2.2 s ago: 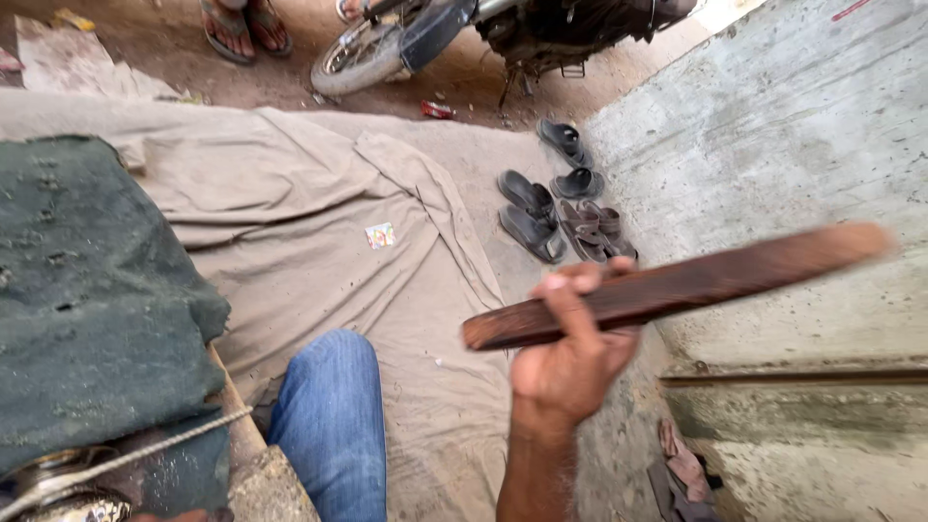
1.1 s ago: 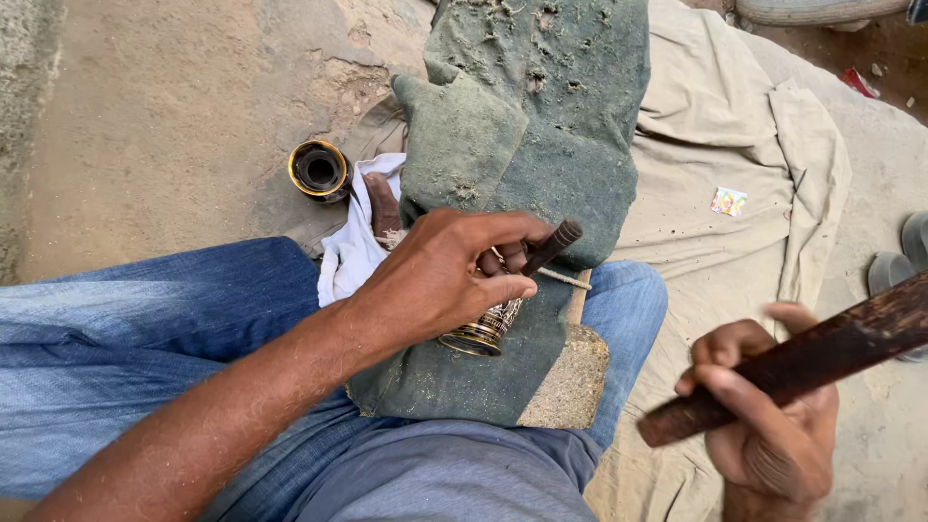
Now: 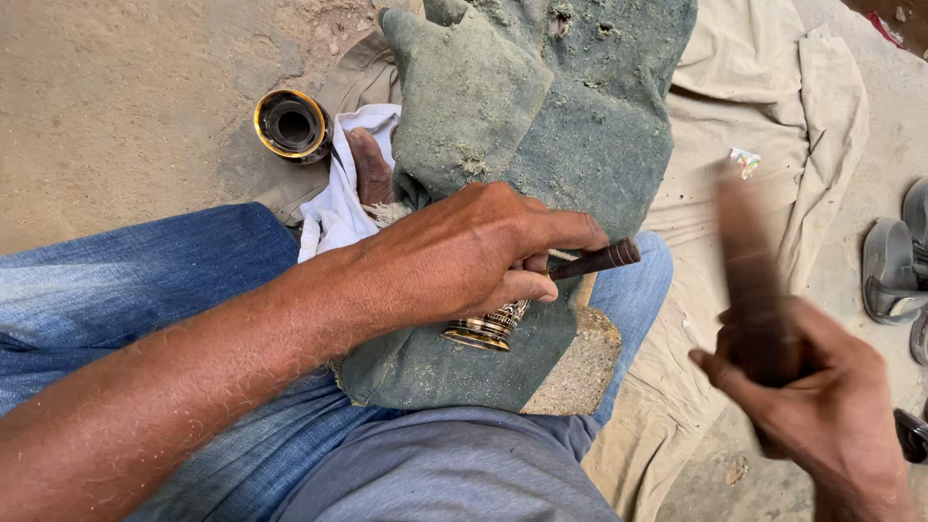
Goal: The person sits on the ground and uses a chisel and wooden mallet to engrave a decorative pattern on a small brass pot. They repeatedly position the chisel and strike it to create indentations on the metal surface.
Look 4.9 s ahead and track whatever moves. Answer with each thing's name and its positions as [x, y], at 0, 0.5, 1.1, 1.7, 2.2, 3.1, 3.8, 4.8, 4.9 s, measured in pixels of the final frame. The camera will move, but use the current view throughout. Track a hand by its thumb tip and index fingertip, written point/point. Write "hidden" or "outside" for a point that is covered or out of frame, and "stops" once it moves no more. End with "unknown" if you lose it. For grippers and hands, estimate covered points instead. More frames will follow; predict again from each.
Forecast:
flat wooden mallet stick: [757, 307] [825, 319] [838, 366] [781, 408] [844, 457] [841, 473] [790, 448] [701, 386] [685, 378]
dark slim chisel: [584, 264] [585, 270] [587, 282] [589, 291] [588, 294] [586, 304] [584, 311] [609, 129] [585, 209]
left hand: [554, 300]/[600, 246] [547, 310]/[607, 252] [542, 318]/[608, 267] [536, 317]/[613, 282] [540, 319]/[615, 291] [537, 324]/[622, 293] [530, 324]/[603, 307] [577, 201]/[627, 126] [562, 249]/[596, 191]
right hand: [705, 355]/[738, 342] [695, 385]/[723, 371] [705, 399]/[733, 389] [696, 437]/[730, 428] [717, 416]/[734, 419] [707, 420]/[729, 422] [675, 449]/[713, 446] [667, 387]/[676, 365] [658, 379]/[663, 349]

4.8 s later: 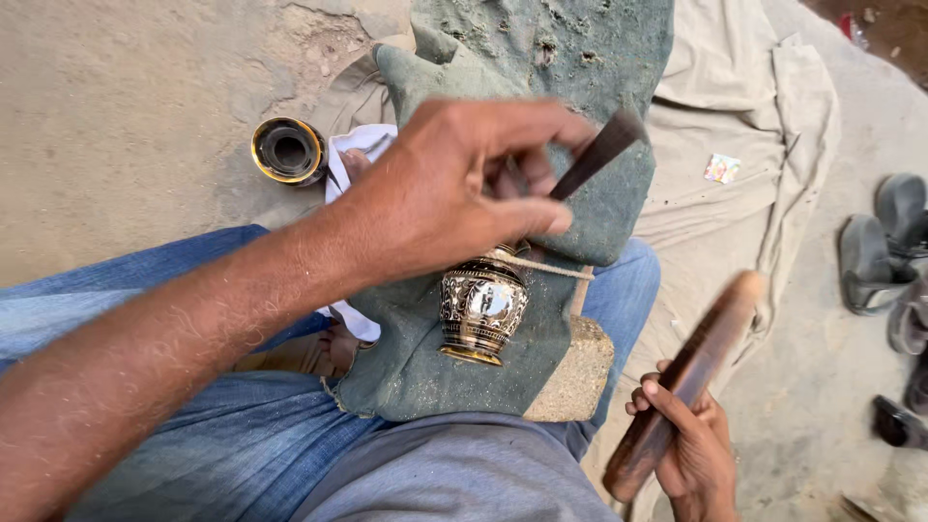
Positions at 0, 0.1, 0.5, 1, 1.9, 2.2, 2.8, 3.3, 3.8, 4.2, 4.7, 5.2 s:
flat wooden mallet stick: [684, 384] [669, 378] [755, 341] [682, 308] [743, 332] [751, 328] [761, 302] [677, 264] [670, 270] [762, 222] [682, 261] [787, 287]
dark slim chisel: [587, 162] [569, 231] [561, 257] [581, 282] [576, 275] [572, 270] [569, 262] [565, 257] [563, 251] [561, 252] [559, 248] [553, 248]
left hand: [561, 226]/[603, 160] [548, 268]/[578, 215] [544, 301]/[565, 252] [551, 315]/[594, 269] [548, 309]/[587, 261] [544, 304]/[584, 254] [543, 299]/[582, 240] [542, 296]/[580, 242] [541, 291]/[579, 230] [539, 292]/[576, 229] [537, 291]/[573, 225] [531, 291]/[564, 218]
right hand: [653, 387]/[661, 365] [644, 379]/[649, 350] [656, 371]/[684, 337] [649, 358]/[665, 326] [681, 343]/[711, 308] [690, 340]/[721, 303] [694, 322]/[726, 287] [687, 327]/[694, 294] [695, 329]/[711, 287] [714, 312]/[745, 267] [707, 309]/[732, 271] [719, 296]/[747, 257]

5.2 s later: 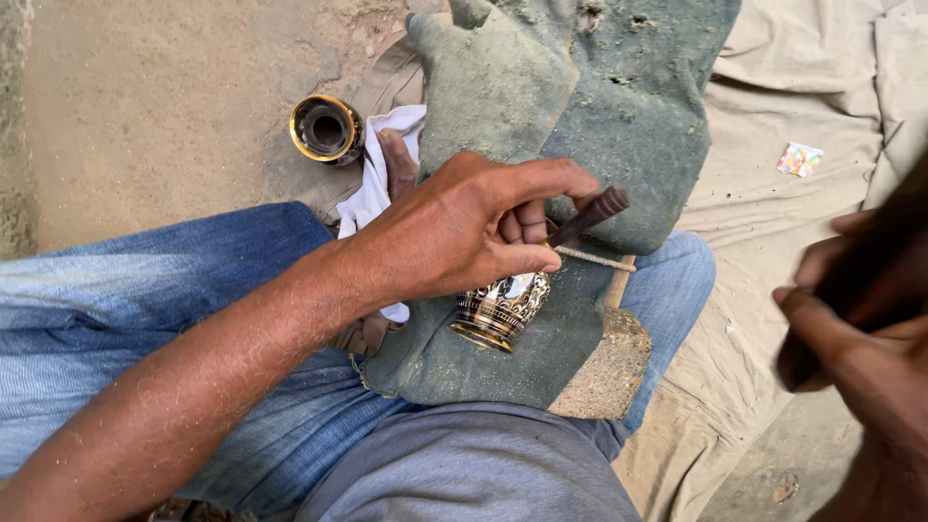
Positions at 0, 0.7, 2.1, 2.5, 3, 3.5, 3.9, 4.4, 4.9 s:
flat wooden mallet stick: [867, 283] [722, 241] [834, 499] [856, 427] [843, 359] [787, 267] [834, 278] [870, 315] [754, 123]
dark slim chisel: [581, 222] [564, 221] [612, 214] [655, 203] [574, 217] [596, 240] [631, 218] [510, 213] [513, 224]
left hand: [556, 268]/[596, 189] [541, 264]/[575, 191] [621, 299]/[629, 211] [655, 268]/[684, 185] [549, 271]/[560, 216] [563, 286]/[594, 226] [604, 286]/[637, 197] [521, 260]/[500, 215] [528, 262]/[505, 196]
right hand: [780, 289]/[818, 247] [770, 318]/[800, 249] [851, 473]/outside [812, 420]/[878, 369] [772, 365]/[818, 328] [730, 339]/[760, 300] [734, 342]/[755, 314] [817, 305]/[870, 239] [817, 229]/[813, 159]

